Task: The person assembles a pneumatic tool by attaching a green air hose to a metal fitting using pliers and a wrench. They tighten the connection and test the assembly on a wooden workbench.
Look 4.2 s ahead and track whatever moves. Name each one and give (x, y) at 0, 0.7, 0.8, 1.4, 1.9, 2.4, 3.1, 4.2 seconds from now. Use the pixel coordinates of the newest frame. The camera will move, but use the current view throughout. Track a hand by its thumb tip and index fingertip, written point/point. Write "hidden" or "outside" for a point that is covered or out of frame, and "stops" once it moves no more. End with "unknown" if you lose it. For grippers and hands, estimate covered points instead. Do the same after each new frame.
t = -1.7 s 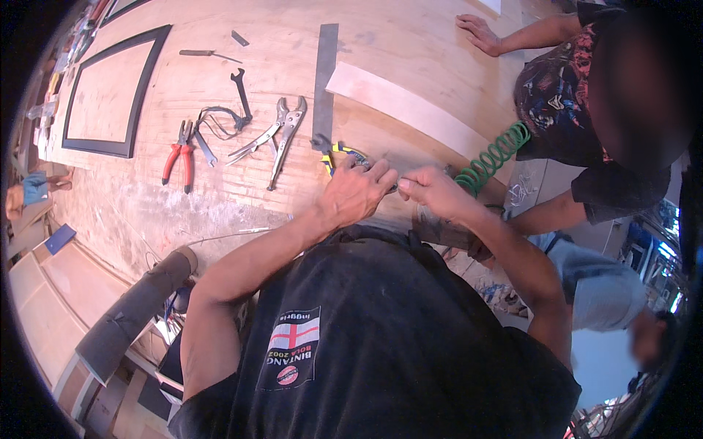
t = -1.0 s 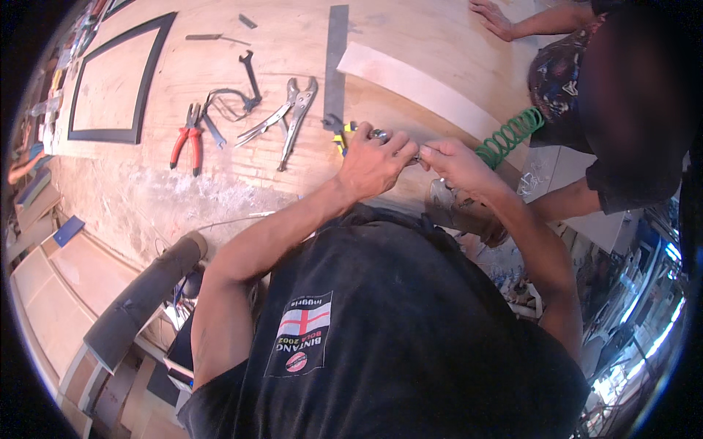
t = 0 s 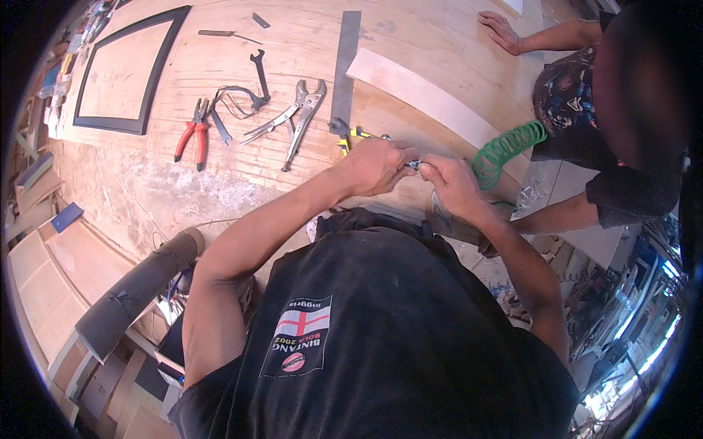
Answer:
green coiled air hose: (503, 148) (490, 106) (484, 110) (505, 128) (520, 146) (530, 156) (531, 151) (510, 139)
metal hose fitting: (413, 165) (378, 135) (369, 135) (390, 134) (413, 153) (425, 161) (431, 152) (412, 153)
yellow and blue pliers: (350, 138) (358, 150) (359, 152) (363, 159) (413, 194) (427, 187) (441, 183) (427, 186)
left hand: (410, 174)/(415, 157) (382, 144)/(377, 135) (374, 142)/(367, 140) (391, 136)/(390, 149) (411, 146)/(402, 166) (421, 157)/(413, 178) (436, 156)/(424, 174) (213, 127)/(194, 127)
right hand: (421, 165)/(431, 172) (402, 138)/(411, 128) (391, 163)/(401, 144) (370, 172)/(374, 161) (389, 220)/(404, 182) (412, 212)/(418, 170) (431, 202)/(428, 191) (418, 204)/(416, 191)

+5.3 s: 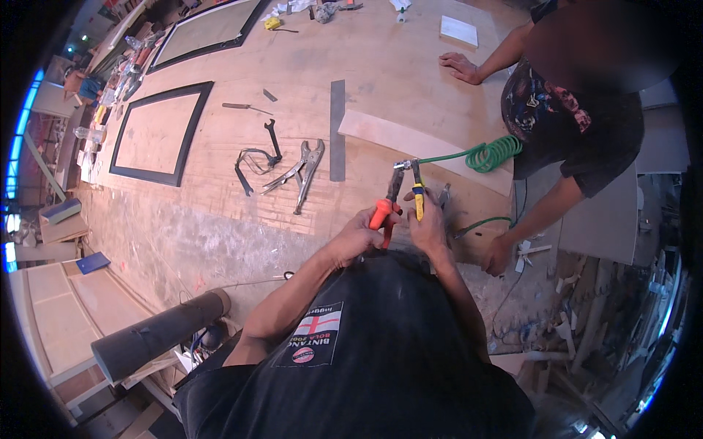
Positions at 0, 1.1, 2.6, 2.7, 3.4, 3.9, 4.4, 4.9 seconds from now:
metal hose fitting: (403, 165) (392, 164) (394, 172) (394, 172) (396, 158) (400, 153) (393, 162) (373, 148)
yellow and blue pliers: (418, 192) (411, 191) (407, 204) (406, 204) (405, 196) (408, 194) (401, 203) (399, 202)
red-handled pliers: (387, 206) (384, 196) (385, 200) (385, 200) (381, 188) (384, 179) (371, 162) (372, 177)
left hand: (377, 245)/(399, 218) (386, 230)/(401, 209) (391, 224)/(396, 206) (391, 222)/(394, 203) (387, 210)/(389, 181) (390, 201)/(392, 166) (362, 180)/(373, 144) (372, 202)/(379, 168)
right hand: (411, 211)/(410, 196) (405, 210)/(407, 188) (396, 225)/(397, 214) (395, 226)/(396, 215) (387, 220)/(394, 201) (394, 222)/(404, 187) (386, 233)/(389, 204) (395, 233)/(404, 196)

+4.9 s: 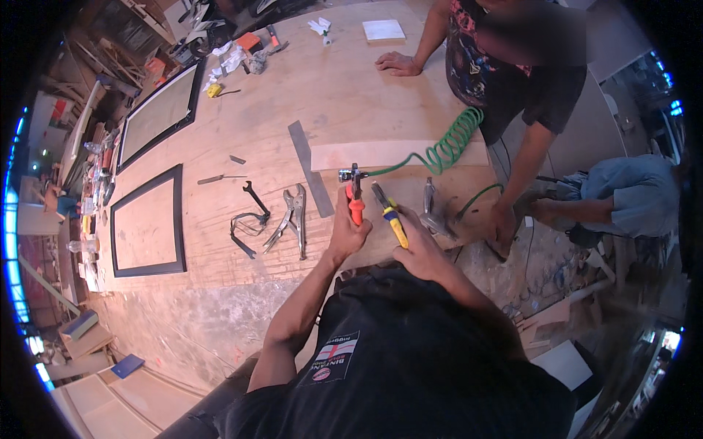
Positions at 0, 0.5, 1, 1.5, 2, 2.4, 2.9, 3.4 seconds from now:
green coiled air hose: (451, 143) (465, 147) (470, 143) (473, 144) (471, 147) (461, 151) stops
metal hose fitting: (348, 175) (361, 181) (374, 182) (379, 181) (386, 176) (383, 188) (378, 203) (369, 181)
yellow and blue pliers: (390, 215) (389, 211) (401, 205) (404, 206) (407, 210) (404, 223) (399, 233) (402, 220)
red-handled pliers: (356, 203) (370, 214) (381, 214) (385, 216) (386, 209) (362, 198) (355, 206) (375, 217)
left hand: (366, 224)/(360, 191) (381, 242)/(382, 206) (390, 246)/(395, 209) (396, 246)/(400, 212) (392, 237)/(394, 201) (356, 218)/(362, 184) (350, 218)/(358, 188) (382, 249)/(387, 210)
right hand: (397, 244)/(392, 208) (391, 238)/(394, 206) (406, 226)/(403, 195) (405, 231)/(404, 201) (403, 233)/(403, 207) (401, 254)/(399, 241) (403, 260)/(393, 244) (404, 248)/(410, 215)

